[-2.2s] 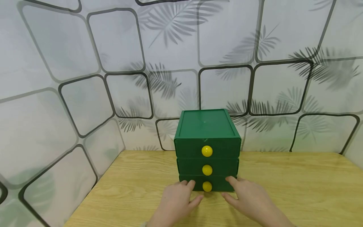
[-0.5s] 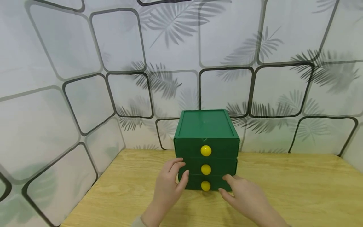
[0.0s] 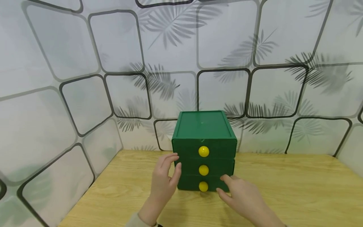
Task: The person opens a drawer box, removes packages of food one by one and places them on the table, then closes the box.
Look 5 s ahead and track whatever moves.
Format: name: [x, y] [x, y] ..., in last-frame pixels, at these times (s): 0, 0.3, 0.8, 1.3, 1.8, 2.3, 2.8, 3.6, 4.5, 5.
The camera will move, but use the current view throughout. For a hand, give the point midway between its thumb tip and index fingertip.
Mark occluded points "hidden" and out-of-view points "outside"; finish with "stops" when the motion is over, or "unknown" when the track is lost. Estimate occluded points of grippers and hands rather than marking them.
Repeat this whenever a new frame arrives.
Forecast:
left hand: [180, 160] [174, 152] [167, 140] [166, 134] [173, 137] [173, 136] [174, 133] stops
right hand: [218, 187] [217, 188] [217, 188] [216, 187] [218, 188] [217, 189] [217, 189] [215, 184] [215, 153] [210, 152]

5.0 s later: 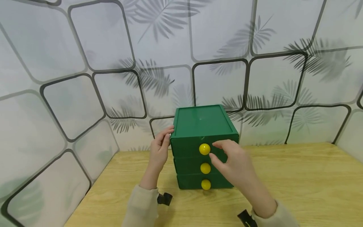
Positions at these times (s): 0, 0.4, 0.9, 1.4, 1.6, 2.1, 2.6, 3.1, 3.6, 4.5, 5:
green drawer with yellow knob: [204, 146] [204, 146] [204, 146] [204, 145] [204, 145] [204, 146] [204, 148] [204, 150] [205, 153] [206, 155] [206, 156]
right hand: [211, 150] [205, 152] [200, 149] [200, 151] [201, 152] [201, 152] [201, 156] [202, 159] [203, 165] [204, 171] [205, 173]

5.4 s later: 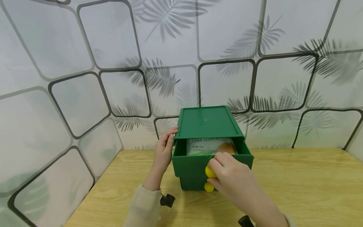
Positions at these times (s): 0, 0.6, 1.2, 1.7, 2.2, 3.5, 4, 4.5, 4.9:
green drawer with yellow knob: [210, 158] [211, 161] [212, 164] stops
right hand: [209, 177] [210, 182] [210, 186] [210, 187] [211, 190] [211, 190] [211, 190] [206, 183] [205, 178]

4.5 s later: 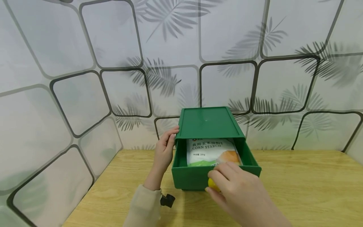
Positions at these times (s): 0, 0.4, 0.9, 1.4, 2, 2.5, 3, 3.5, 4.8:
white and green corn starch bag: [213, 150] [213, 150] [213, 150] [213, 150] [213, 150] [213, 150] [213, 150] [205, 150] [203, 150]
right hand: [207, 184] [207, 179] [211, 170] [216, 157] [223, 153] [230, 160] [226, 161] [225, 161] [220, 155]

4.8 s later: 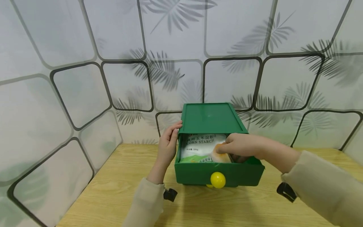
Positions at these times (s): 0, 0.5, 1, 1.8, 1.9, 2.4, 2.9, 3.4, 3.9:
white and green corn starch bag: [206, 146] [206, 146] [206, 146] [209, 145] [209, 145] [211, 144] [221, 141] [239, 137] [265, 127]
right hand: [224, 152] [218, 152] [216, 150] [219, 144] [220, 144] [221, 141] [233, 135] [249, 129] [273, 119]

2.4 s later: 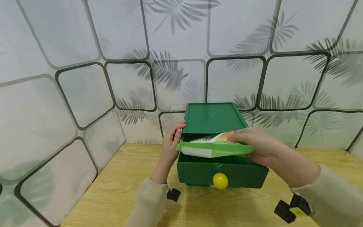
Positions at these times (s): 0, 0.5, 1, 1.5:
white and green corn starch bag: [214, 144] [225, 140] [243, 137] [269, 127]
right hand: [225, 140] [237, 135] [254, 128] [278, 118]

